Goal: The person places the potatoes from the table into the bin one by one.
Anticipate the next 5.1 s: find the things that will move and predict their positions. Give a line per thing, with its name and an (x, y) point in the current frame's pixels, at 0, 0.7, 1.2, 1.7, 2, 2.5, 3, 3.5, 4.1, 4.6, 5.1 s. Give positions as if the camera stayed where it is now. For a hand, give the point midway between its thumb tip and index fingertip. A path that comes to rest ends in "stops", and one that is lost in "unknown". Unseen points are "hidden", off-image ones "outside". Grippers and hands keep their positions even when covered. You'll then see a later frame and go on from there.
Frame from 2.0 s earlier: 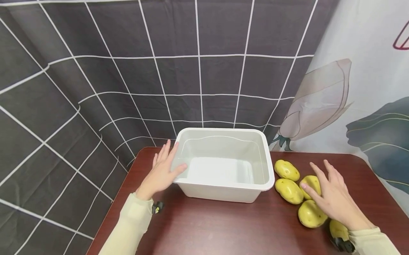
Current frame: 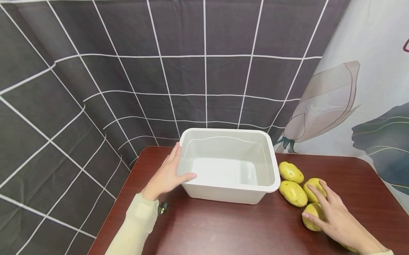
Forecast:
yellow potato: (314, 217) (314, 217) (314, 217) (314, 217) (313, 217) (313, 216) (313, 215) (315, 212) (314, 209) (314, 205) (316, 204)
right hand: (309, 200) (308, 213) (308, 218) (319, 222) (322, 220) (321, 219) (319, 218) (321, 215) (319, 212) (318, 209) (321, 208)

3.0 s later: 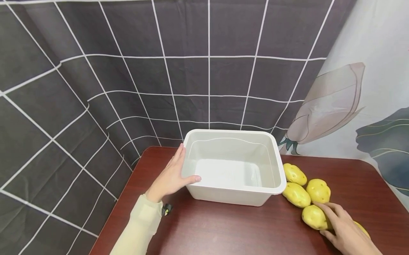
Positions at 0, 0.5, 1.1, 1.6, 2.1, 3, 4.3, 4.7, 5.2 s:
yellow potato: (316, 217) (318, 214) (318, 211) (317, 208) (320, 207) (320, 203) (319, 193) (318, 190) (317, 185)
right hand: (322, 221) (325, 218) (322, 215) (321, 212) (324, 210) (324, 205) (323, 196) (322, 192) (321, 187)

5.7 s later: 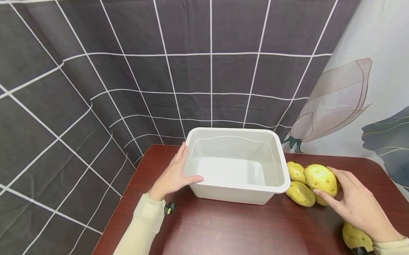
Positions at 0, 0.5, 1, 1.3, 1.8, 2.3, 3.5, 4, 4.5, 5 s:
yellow potato: (320, 180) (320, 177) (319, 172) (317, 169) (313, 166) (306, 162) (294, 156) (289, 157) (283, 160) (278, 162)
right hand: (325, 181) (324, 179) (323, 174) (321, 171) (317, 169) (310, 164) (298, 159) (293, 160) (287, 161) (283, 164)

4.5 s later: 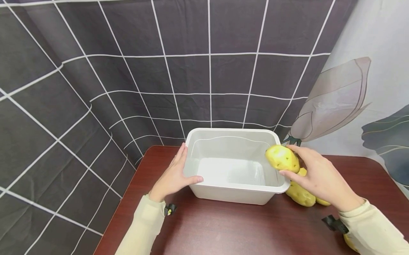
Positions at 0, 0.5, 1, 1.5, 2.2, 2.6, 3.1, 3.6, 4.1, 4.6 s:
yellow potato: (282, 159) (277, 162) (274, 164) (269, 165) (267, 167) (265, 168) (265, 170) (266, 172) (266, 174) (233, 172)
right hand: (286, 161) (282, 164) (278, 165) (273, 166) (271, 168) (269, 169) (268, 171) (268, 173) (267, 173) (272, 170)

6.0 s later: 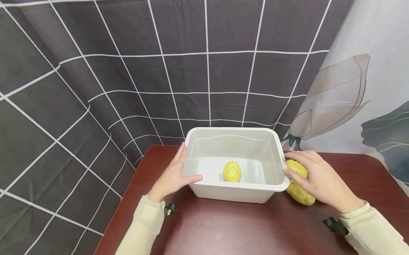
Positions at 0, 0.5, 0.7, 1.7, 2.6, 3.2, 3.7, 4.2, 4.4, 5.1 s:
right hand: (288, 165) (294, 166) (295, 167) (299, 171) (300, 177) (300, 180) (300, 181) (299, 182) stops

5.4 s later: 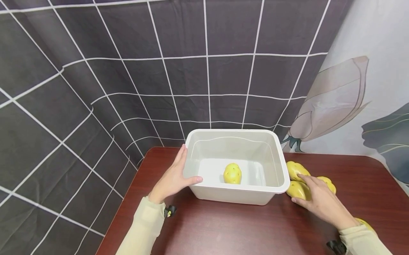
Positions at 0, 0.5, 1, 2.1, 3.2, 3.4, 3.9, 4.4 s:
right hand: (299, 188) (300, 190) (302, 193) (306, 196) (303, 195) stops

